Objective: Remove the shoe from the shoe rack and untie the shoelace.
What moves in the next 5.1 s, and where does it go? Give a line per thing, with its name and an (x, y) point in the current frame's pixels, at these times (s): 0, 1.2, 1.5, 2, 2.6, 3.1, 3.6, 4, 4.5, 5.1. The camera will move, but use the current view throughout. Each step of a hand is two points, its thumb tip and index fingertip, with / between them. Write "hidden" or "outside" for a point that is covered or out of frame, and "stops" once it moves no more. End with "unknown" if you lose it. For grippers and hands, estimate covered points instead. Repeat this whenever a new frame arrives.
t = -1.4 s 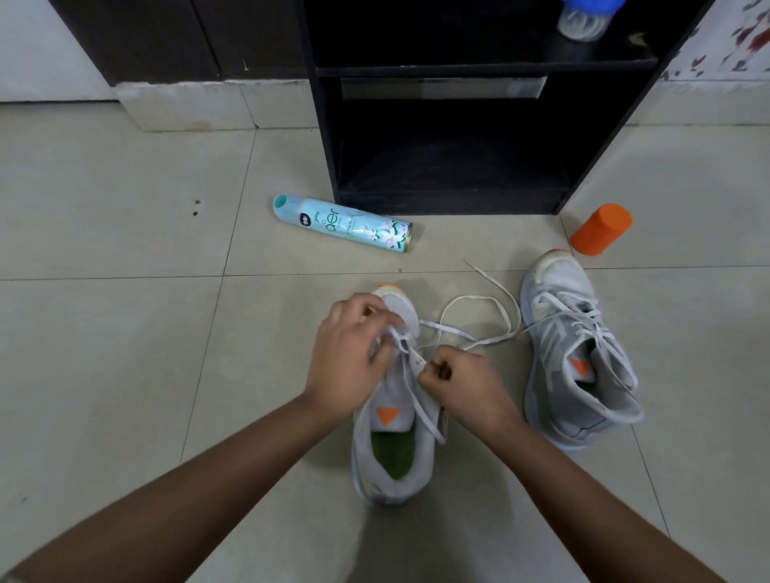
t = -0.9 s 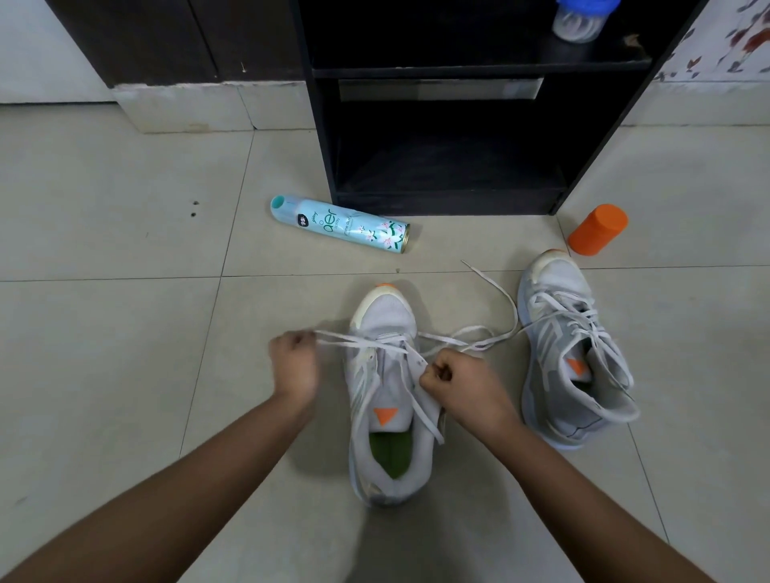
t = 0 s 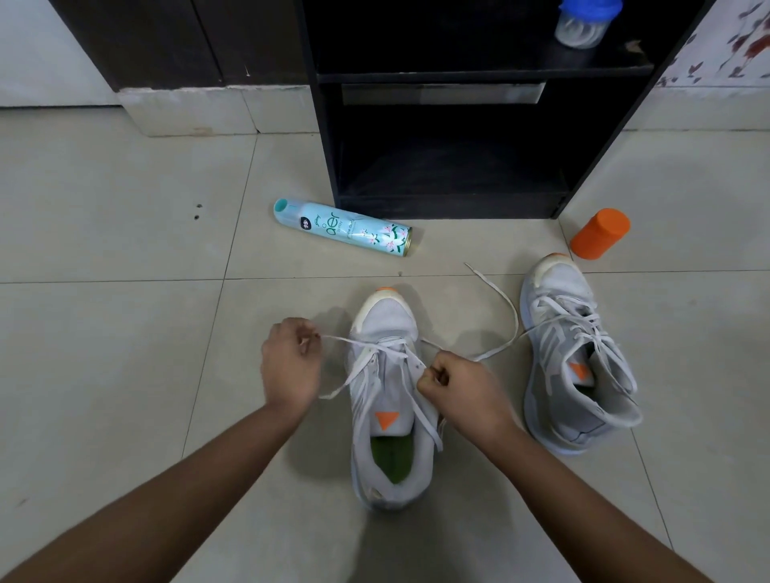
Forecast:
white shoelace: (383, 351) (385, 354) (389, 351) (393, 347) (396, 344) (401, 347) (390, 339) (395, 323) (395, 327) (403, 379)
left hand: (310, 337)/(313, 332) (351, 334)/(355, 332) (370, 333)/(371, 338) (372, 340)/(374, 345) (378, 345)/(392, 322) (399, 334)/(395, 331) (393, 359)/(396, 320) (385, 352)/(391, 316) (385, 351)/(387, 315) (404, 334)/(421, 326)
right hand: (427, 369)/(445, 384) (420, 370)/(438, 384) (422, 371)/(441, 384) (425, 371)/(440, 384) (404, 367)/(424, 380) (406, 352)/(408, 345) (397, 327)/(397, 330) (402, 312)/(402, 313) (402, 321)/(398, 312) (399, 412)/(412, 429)

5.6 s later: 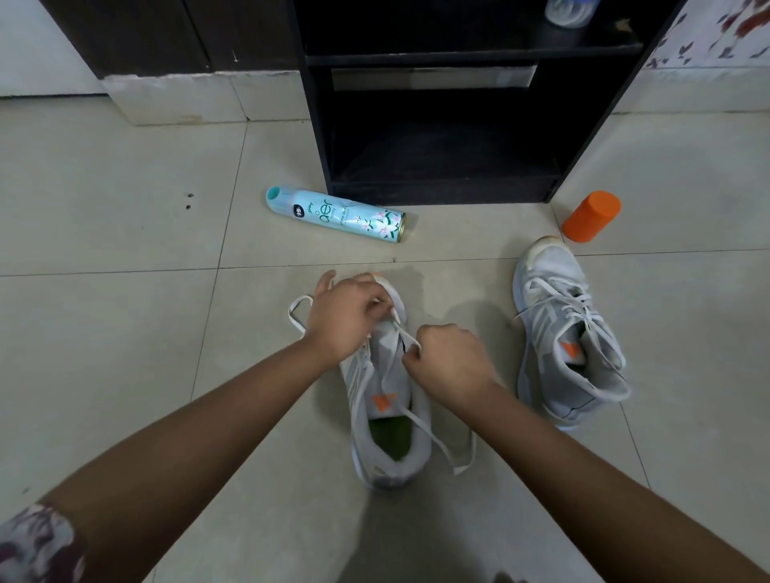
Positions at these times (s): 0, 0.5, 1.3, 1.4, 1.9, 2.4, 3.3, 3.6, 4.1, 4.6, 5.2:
grey and white sneaker: (387, 385) (388, 383) (388, 383) (389, 383) (388, 383) (388, 383) (387, 384) (386, 388) (380, 392) (372, 394) (370, 395)
white shoelace: (403, 337) (404, 337) (403, 330) (391, 312) (400, 329) (364, 344) (318, 299) (317, 300) (315, 303) (324, 306) (331, 312)
left hand: (388, 299)/(389, 304) (387, 323)/(397, 321) (391, 315)/(388, 316) (374, 292)/(373, 295) (398, 311)/(400, 313) (368, 293)/(383, 271) (380, 332)/(390, 327) (383, 314)/(387, 317) (388, 312)/(391, 310) (373, 368)/(360, 357) (322, 323)/(323, 316)
right hand: (414, 341)/(428, 351) (412, 340)/(427, 354) (417, 346)/(435, 361) (418, 347)/(437, 365) (415, 343)/(429, 360) (415, 343)/(431, 357) (409, 341)/(425, 353) (406, 344)/(421, 354) (397, 352)/(413, 362) (430, 312)/(429, 317) (352, 353)/(348, 350)

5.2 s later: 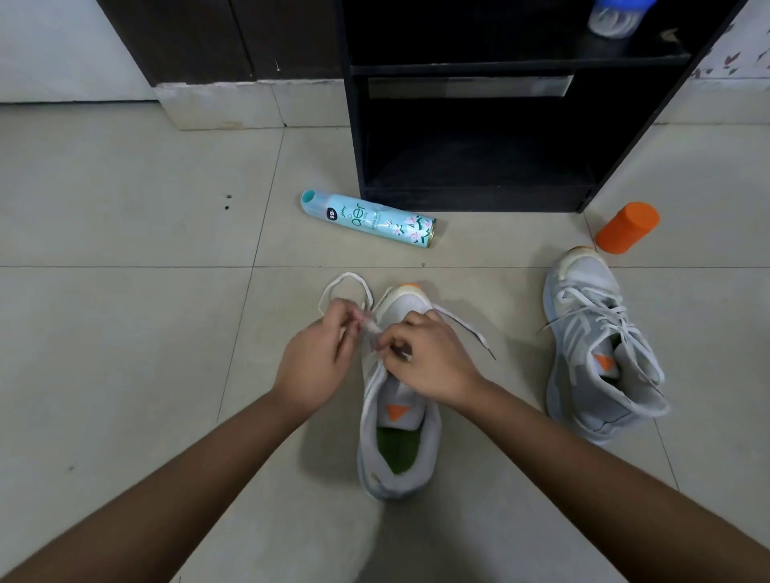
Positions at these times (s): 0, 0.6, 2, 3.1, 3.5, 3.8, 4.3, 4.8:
white shoelace: (363, 313) (373, 322) (389, 341) (340, 307) (350, 332) (305, 314) (311, 316) (294, 322)
left hand: (355, 323)/(356, 316) (355, 353)/(387, 330) (374, 340)/(379, 324) (389, 346)/(384, 343) (308, 328)/(298, 320) (378, 338)/(371, 343) (360, 337)/(353, 338) (376, 332)/(371, 336)
right hand: (382, 353)/(378, 350) (416, 329)/(434, 337) (435, 354)/(442, 356) stops

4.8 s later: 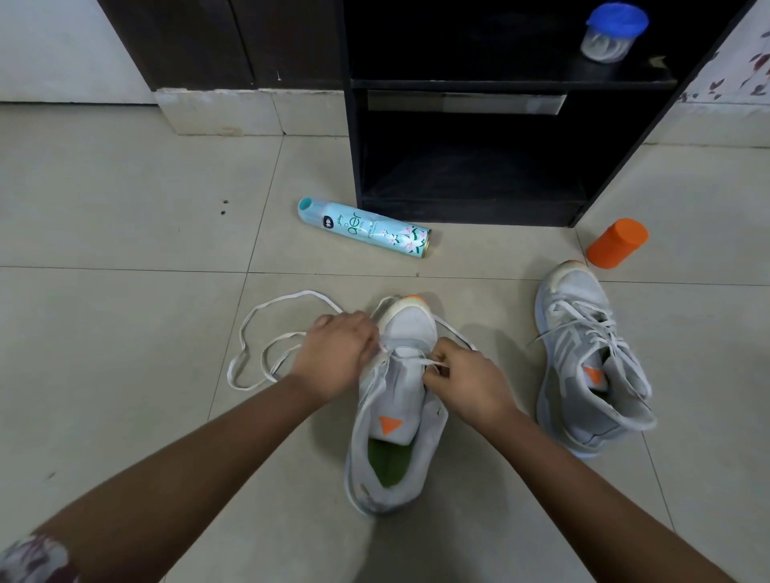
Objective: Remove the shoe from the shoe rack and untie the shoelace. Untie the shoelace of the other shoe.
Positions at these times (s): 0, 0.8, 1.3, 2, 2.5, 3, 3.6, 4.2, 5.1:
grey and white sneaker: (395, 406) (394, 407) (394, 407) (394, 407) (392, 405) (303, 363) (317, 347) stops
grey and white sneaker: (588, 361) (588, 361) (588, 361) (588, 361) (588, 361) (588, 361) (587, 362) (464, 370) (456, 367)
white shoelace: (289, 331) (330, 324) (361, 270) (304, 316) (181, 336) (206, 357) stops
white shoelace: (598, 331) (598, 331) (598, 331) (598, 331) (598, 331) (598, 331) (598, 331) (598, 331) (449, 343)
left hand: (370, 342)/(365, 345) (320, 338)/(328, 303) (365, 251)/(377, 247) (311, 308)/(305, 316) (189, 360)/(176, 353) (228, 321)/(235, 304) (440, 394)/(454, 384) (454, 377)/(450, 346) (441, 368)/(447, 347)
right hand: (431, 368)/(439, 367) (453, 334)/(461, 322) (343, 327)/(349, 256) (359, 297)/(358, 287) (414, 403)/(419, 353) (331, 345)/(328, 332) (595, 371)/(615, 347) (492, 398)/(486, 349) (457, 392)/(475, 361)

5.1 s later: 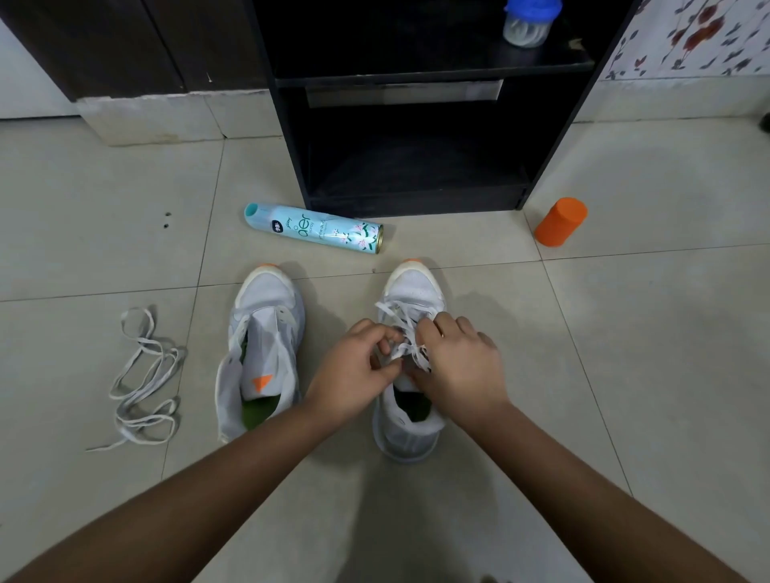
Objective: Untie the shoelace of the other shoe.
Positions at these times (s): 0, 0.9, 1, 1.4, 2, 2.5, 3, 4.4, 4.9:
white shoelace: (407, 337) (427, 317) (432, 307) (428, 313) (426, 312) (415, 332) (418, 325) (404, 334) (422, 334)
left hand: (397, 363)/(401, 341) (400, 353)/(398, 353) (399, 354)/(399, 353) (396, 346)/(395, 347) (406, 340)/(404, 346) (405, 335)/(409, 334) (327, 259)/(335, 231) (385, 347)/(389, 353) (383, 348)/(391, 347)
right hand: (416, 384)/(429, 351) (483, 237)/(482, 237) (524, 213)/(522, 212) (526, 242)/(507, 243) (456, 282)/(446, 291) (418, 356)/(423, 339) (522, 293)/(519, 277) (430, 340)/(421, 322) (471, 316)/(474, 300)

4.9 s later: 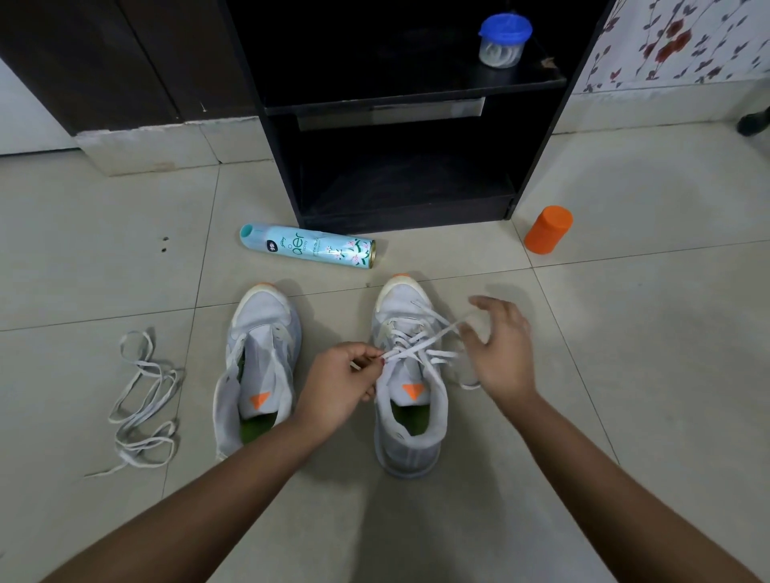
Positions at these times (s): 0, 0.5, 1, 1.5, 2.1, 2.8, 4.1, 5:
grey and white sneaker: (408, 377) (410, 376) (410, 377) (410, 376) (410, 376) (410, 375) (410, 383) (404, 398)
white shoelace: (417, 345) (421, 343) (398, 345) (428, 344) (414, 347) (408, 344) (413, 348) (396, 356)
left hand: (378, 360)/(386, 359) (382, 361)/(389, 356) (382, 360)/(388, 362) (411, 364)/(412, 355) (363, 343)/(362, 343) (339, 329)/(341, 330) (395, 357)/(394, 352) (381, 370)/(381, 372)
right hand: (463, 325)/(465, 309) (475, 305)/(476, 306) (409, 350)/(413, 351) (428, 381)/(442, 377) (439, 369)/(448, 383) (436, 368)/(444, 380) (431, 380)/(447, 387) (423, 361)/(406, 343)

